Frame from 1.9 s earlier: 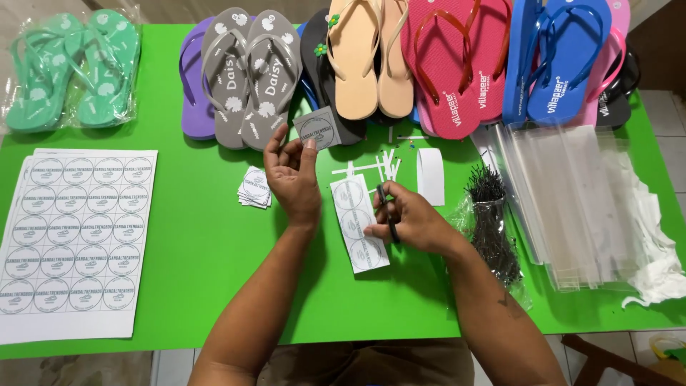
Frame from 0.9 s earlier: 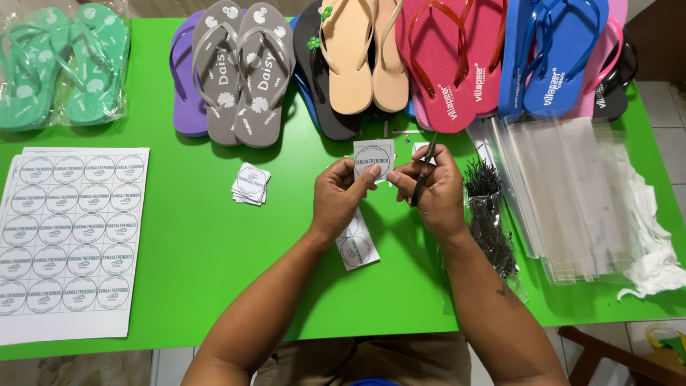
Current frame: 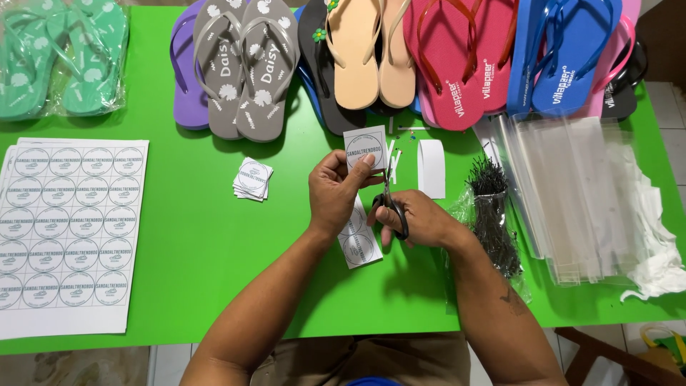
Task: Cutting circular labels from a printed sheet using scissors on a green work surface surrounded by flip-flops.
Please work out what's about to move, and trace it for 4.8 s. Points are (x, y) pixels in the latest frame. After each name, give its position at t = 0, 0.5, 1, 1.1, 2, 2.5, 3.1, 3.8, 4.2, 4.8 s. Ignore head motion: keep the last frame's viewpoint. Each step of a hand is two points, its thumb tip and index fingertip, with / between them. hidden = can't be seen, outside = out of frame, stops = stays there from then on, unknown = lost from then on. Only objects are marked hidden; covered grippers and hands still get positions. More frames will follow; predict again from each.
left hand: (370, 156)/(366, 163) (373, 161)/(368, 169) (374, 161)/(370, 168) (374, 161)/(369, 169) (373, 160)/(368, 167) (370, 161)/(366, 168) (368, 158)/(364, 166) (368, 156)/(364, 165) (368, 157)/(364, 163) (356, 143)/(352, 145)

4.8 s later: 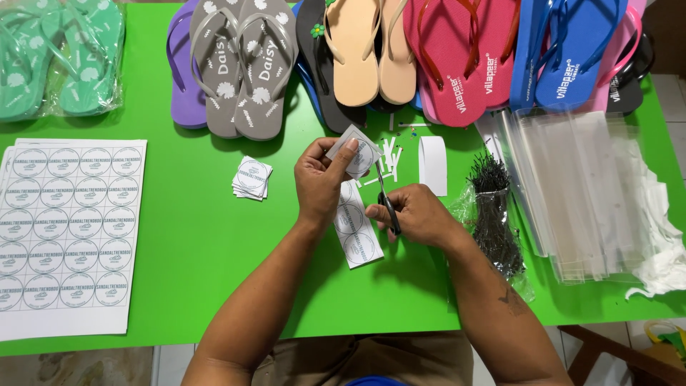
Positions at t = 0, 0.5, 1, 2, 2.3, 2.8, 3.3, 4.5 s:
single square printed label: (355, 151) (350, 149) (352, 151) (374, 169) (374, 169) (373, 168) stops
left hand: (355, 141)/(351, 142) (354, 144)/(343, 131) (359, 148)/(341, 130) (389, 165)/(368, 139) (388, 163)/(367, 137) (386, 163)/(365, 139) stops

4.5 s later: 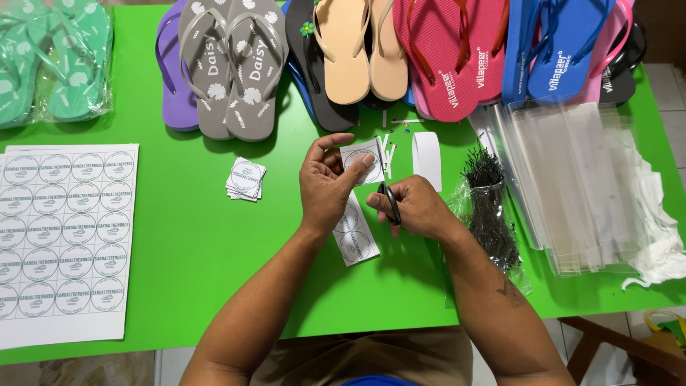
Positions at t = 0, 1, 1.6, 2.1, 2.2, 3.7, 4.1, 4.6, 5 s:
black-handled scissors: (387, 190) (387, 190) (432, 157) (450, 160) (453, 160) (386, 194) stops
single square printed label: (362, 162) (363, 164) (362, 164) (388, 165) (392, 158) (367, 149) stops
left hand: (375, 158)/(353, 134) (375, 161)/(356, 136) (376, 160)/(355, 135) (397, 183)/(386, 165) (389, 177)/(381, 173) (372, 160)/(366, 167) stops
right hand: (364, 197)/(379, 221) (362, 196)/(378, 219) (403, 153)/(397, 176) (408, 153)/(410, 157) (411, 151)/(413, 156) (363, 202)/(383, 222) stops

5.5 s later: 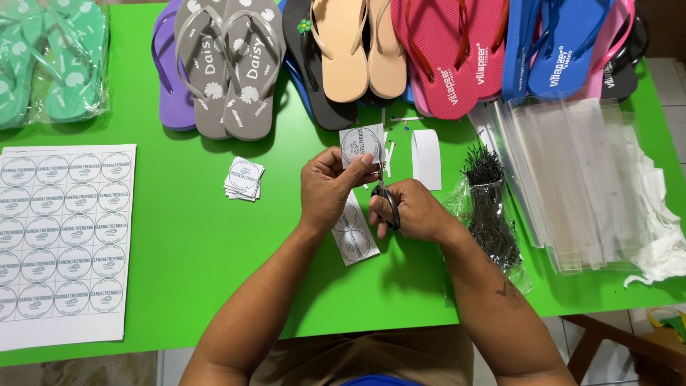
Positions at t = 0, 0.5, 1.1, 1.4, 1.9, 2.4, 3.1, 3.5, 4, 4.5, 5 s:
single square printed label: (361, 146) (360, 146) (358, 144) (357, 144) (355, 143) (348, 150) (356, 156) stops
left hand: (370, 157)/(363, 165) (368, 157)/(361, 164) (366, 154)/(359, 162) (366, 153)/(360, 161) (364, 153)/(357, 161) (357, 146)/(352, 152) (362, 151)/(357, 158) (361, 150)/(356, 158) (361, 150)/(355, 156) (360, 151)/(355, 157) (355, 146)/(352, 154)

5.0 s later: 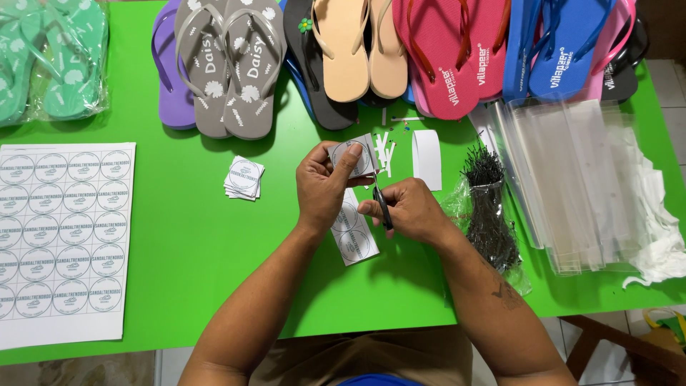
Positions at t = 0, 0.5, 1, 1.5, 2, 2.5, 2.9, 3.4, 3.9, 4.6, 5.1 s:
black-handled scissors: (378, 192) (382, 191) (382, 191) (381, 190) (381, 189) (382, 190) (382, 188) (406, 172) (398, 167) (392, 175) (386, 174)
single square printed label: (352, 157) (358, 164) (357, 163) (357, 163) (356, 163) (356, 163) (356, 161) (351, 158) (329, 141) (315, 126) (238, 167)
left hand: (356, 146)/(352, 153) (367, 153)/(362, 160) (367, 153)/(362, 159) (367, 151)/(361, 157) (366, 151)/(360, 157) (365, 151)/(360, 157) (363, 152)/(359, 157) (363, 146)/(359, 150) (329, 132)/(332, 134) (311, 130)/(312, 128) (229, 164)/(224, 164)
right hand: (356, 206)/(375, 227) (359, 204)/(375, 222) (358, 203)/(375, 223) (357, 203)/(376, 225) (357, 202)/(377, 224) (355, 201)/(376, 223) (357, 199)/(379, 222) (418, 142)/(384, 190) (387, 171)/(364, 181) (370, 176)/(362, 182) (364, 179)/(360, 185)

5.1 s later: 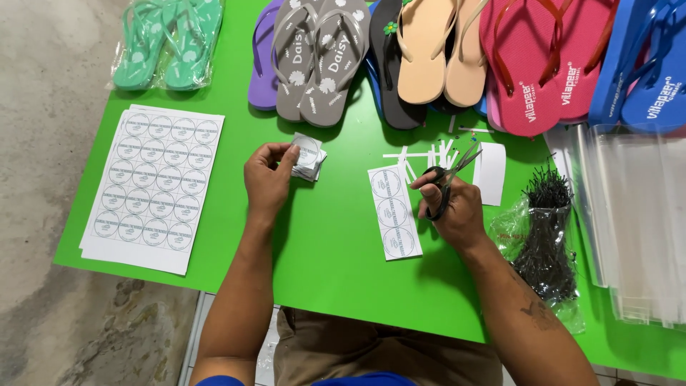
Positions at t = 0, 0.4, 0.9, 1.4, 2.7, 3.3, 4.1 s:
black-handled scissors: (444, 180) (444, 181) (463, 176) (472, 175) (459, 175) (469, 176) (499, 169)
strip of three printed labels: (394, 211) (394, 211) (394, 211) (394, 211) (399, 210) (404, 150) (416, 137)
left hand: (299, 147)/(295, 147) (326, 169)/(289, 140) (368, 191)/(350, 161) (360, 172)/(328, 139) (392, 199)/(384, 185) (394, 152)/(380, 153) (421, 150)/(416, 163)
right hand: (421, 180)/(415, 187) (423, 181)/(415, 187) (446, 172)/(427, 173) (458, 168)/(433, 172) (442, 168)/(427, 173) (435, 173)/(461, 159) (469, 161)/(483, 151)

